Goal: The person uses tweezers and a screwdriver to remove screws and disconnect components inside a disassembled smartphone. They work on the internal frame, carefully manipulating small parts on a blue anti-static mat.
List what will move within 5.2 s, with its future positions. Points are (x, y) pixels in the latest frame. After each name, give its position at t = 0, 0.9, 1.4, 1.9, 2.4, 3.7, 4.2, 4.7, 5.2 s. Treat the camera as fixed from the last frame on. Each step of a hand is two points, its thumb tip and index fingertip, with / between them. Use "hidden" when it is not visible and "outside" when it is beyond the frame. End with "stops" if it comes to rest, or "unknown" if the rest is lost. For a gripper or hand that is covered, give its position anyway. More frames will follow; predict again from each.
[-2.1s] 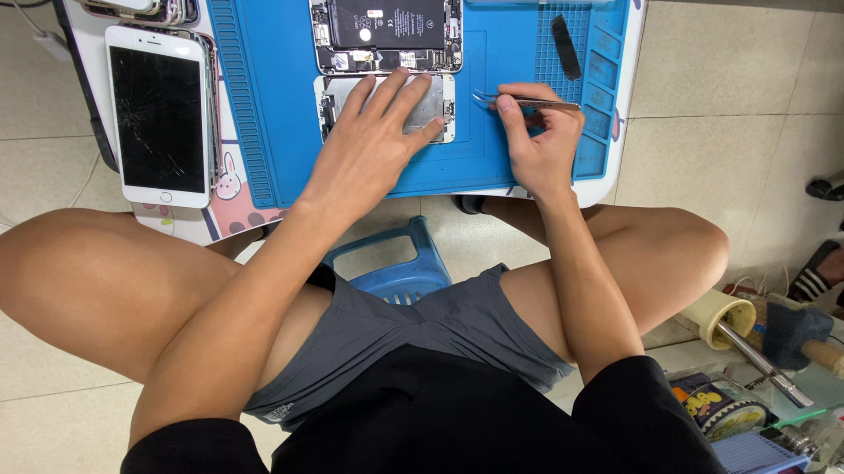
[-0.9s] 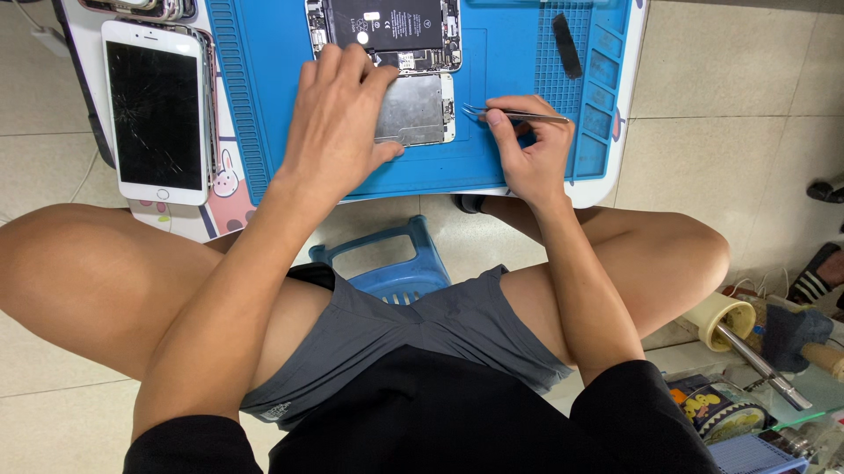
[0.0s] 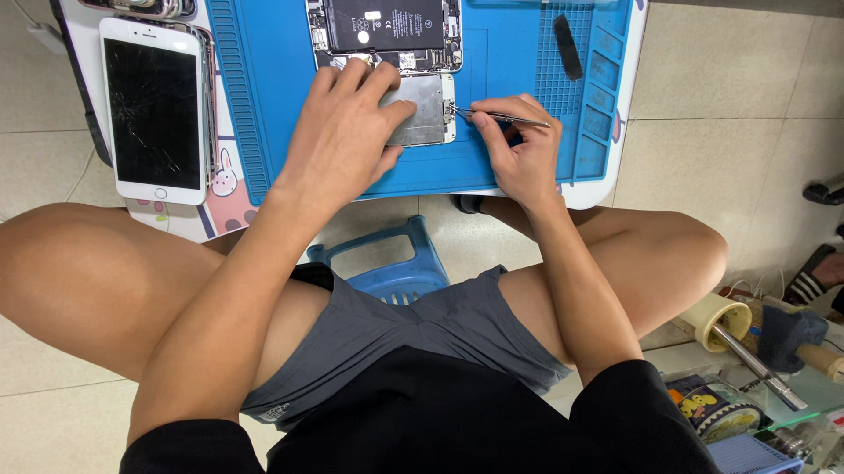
curved metal tweezers: (504, 117) (502, 117) (502, 117) (503, 117) (503, 113) (509, 89) (507, 88) (504, 88) (510, 84)
left hand: (395, 146)/(403, 112) (390, 141)/(400, 114) (401, 154)/(405, 120) (413, 160)/(418, 124) (419, 161)/(424, 118) (419, 146)/(429, 96) stops
right hand: (478, 112)/(472, 110) (476, 112)/(468, 110) (477, 110)/(468, 109) (476, 111)/(468, 109) (478, 107)/(470, 104) (475, 94)/(470, 92) stops

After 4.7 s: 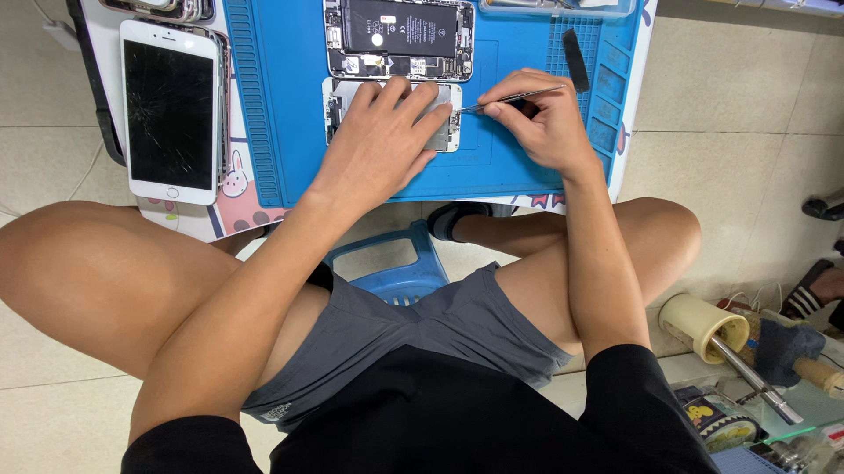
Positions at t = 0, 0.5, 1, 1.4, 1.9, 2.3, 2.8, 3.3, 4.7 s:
curved metal tweezers: (514, 97) (520, 94) (516, 96) (516, 97) (541, 99) (523, 103) (512, 54) stops
silver precision screwdriver: hidden hidden hidden hidden hidden hidden outside outside (511, 86)
right hand: (484, 102)/(479, 103) (488, 99)/(482, 99) (485, 101)/(480, 101) (484, 101)/(480, 102) (528, 82)/(522, 69) (497, 137)/(515, 76) outside outside (486, 99)/(540, 52)

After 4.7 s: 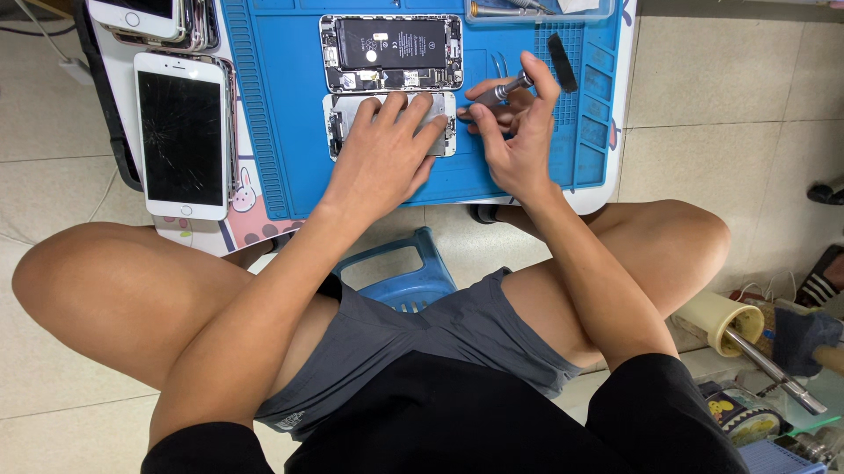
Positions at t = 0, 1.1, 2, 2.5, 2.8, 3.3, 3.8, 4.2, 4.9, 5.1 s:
left hand: (430, 156)/(438, 114) (431, 156)/(435, 117) (450, 133)/(443, 111) (447, 118)/(442, 114) (448, 118)/(440, 122) (450, 118)/(444, 118) (446, 120)/(439, 117) (442, 137)/(435, 114) stops
right hand: (477, 106)/(523, 59) (468, 106)/(509, 60) (486, 92)/(549, 41) (483, 89)/(546, 38) (479, 92)/(546, 39) (477, 94)/(545, 39) (477, 95)/(542, 40) (479, 94)/(537, 42) (466, 107)/(509, 58) (465, 106)/(508, 58)

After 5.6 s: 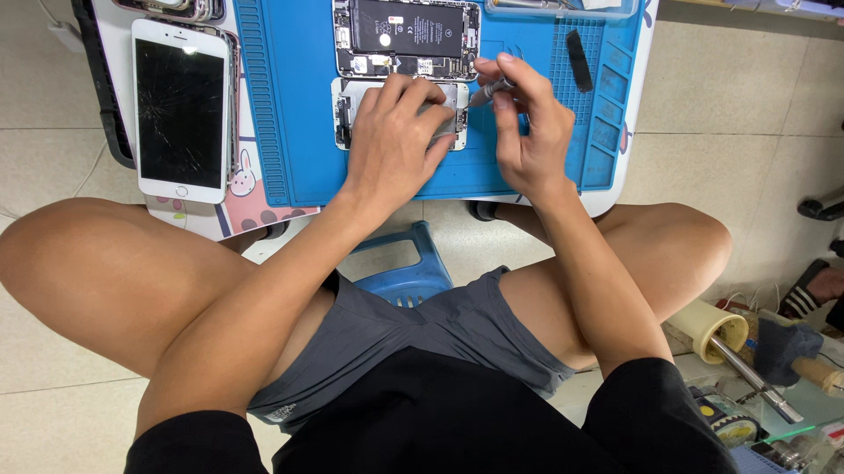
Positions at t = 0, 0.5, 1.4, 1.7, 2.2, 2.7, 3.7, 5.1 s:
curved metal tweezers: (517, 55) (517, 55) (517, 55) (517, 55) (517, 55) (517, 55) (517, 55) (527, 96)
silver precision screwdriver: (489, 90) (498, 101) (477, 99) (478, 100) (476, 99) (474, 101) (602, 2) outside
left hand: (456, 133)/(446, 116) (455, 134)/(448, 117) (454, 134)/(445, 120) (454, 134)/(446, 121) (452, 136)/(445, 121) (453, 135)/(446, 120) (465, 163)/(458, 106) (426, 163)/(379, 103)
right hand: (504, 93)/(501, 62) (477, 84)/(481, 77) (488, 79)/(479, 70) (486, 74)/(482, 68) (485, 71)/(480, 63) (483, 74)/(477, 64) outside (516, 91)/(535, 83)

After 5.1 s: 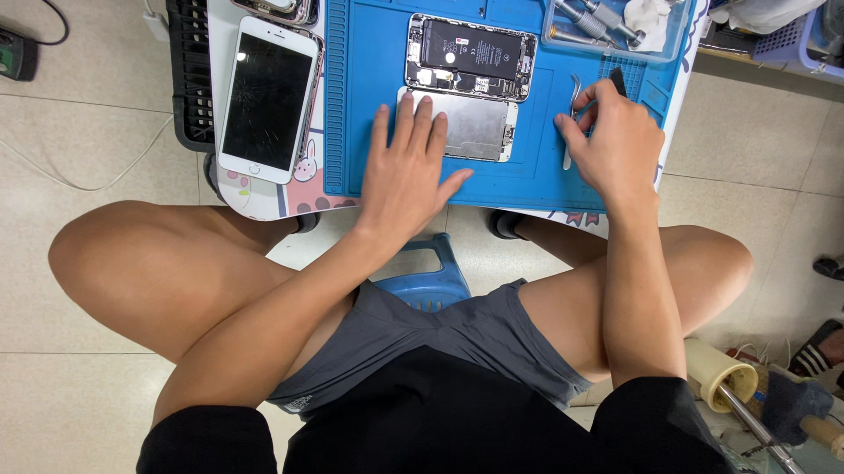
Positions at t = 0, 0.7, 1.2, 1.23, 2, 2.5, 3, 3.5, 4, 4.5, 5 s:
curved metal tweezers: (572, 121) (567, 128) (571, 141) (575, 142) (618, 135) (687, 179) (607, 171) (590, 175) (586, 176) (596, 171) (573, 144)
left hand: (475, 171)/(440, 113) (445, 155)/(449, 138) (420, 133)/(394, 179) (413, 135)/(399, 173) (389, 164)/(387, 203) (491, 151)/(500, 143) (507, 167)/(513, 147) (500, 163)/(503, 144) (502, 162)/(506, 144) (510, 160)/(513, 145) (501, 140)/(505, 139)
right hand: (562, 116)/(581, 110) (575, 122)/(571, 99) (576, 129)/(561, 140) (580, 127)/(561, 136) (639, 116)/(612, 113) (683, 155)/(647, 148) (580, 161)/(580, 156) (566, 159)/(562, 162) (561, 163)/(557, 164) (566, 159)/(562, 160) (541, 139)/(532, 141)

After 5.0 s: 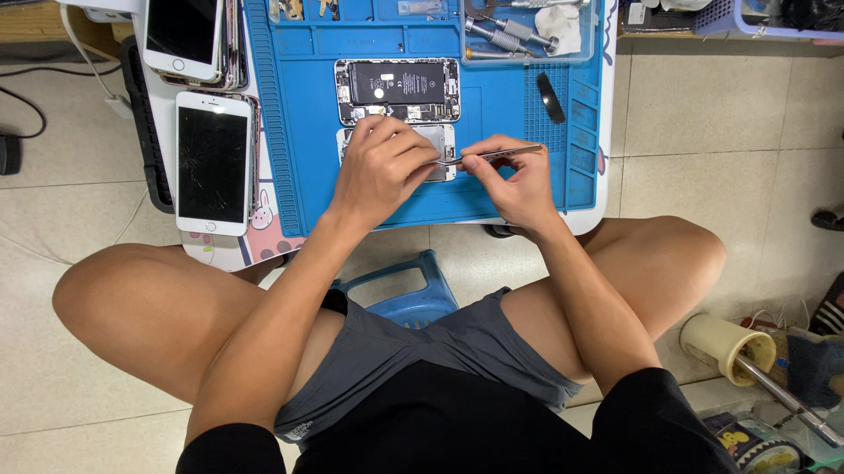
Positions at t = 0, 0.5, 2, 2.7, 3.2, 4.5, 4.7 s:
curved metal tweezers: (493, 154) (487, 144) (499, 176) stops
left hand: (434, 160)/(435, 159) (427, 143)/(427, 153) (438, 149)/(440, 146) stops

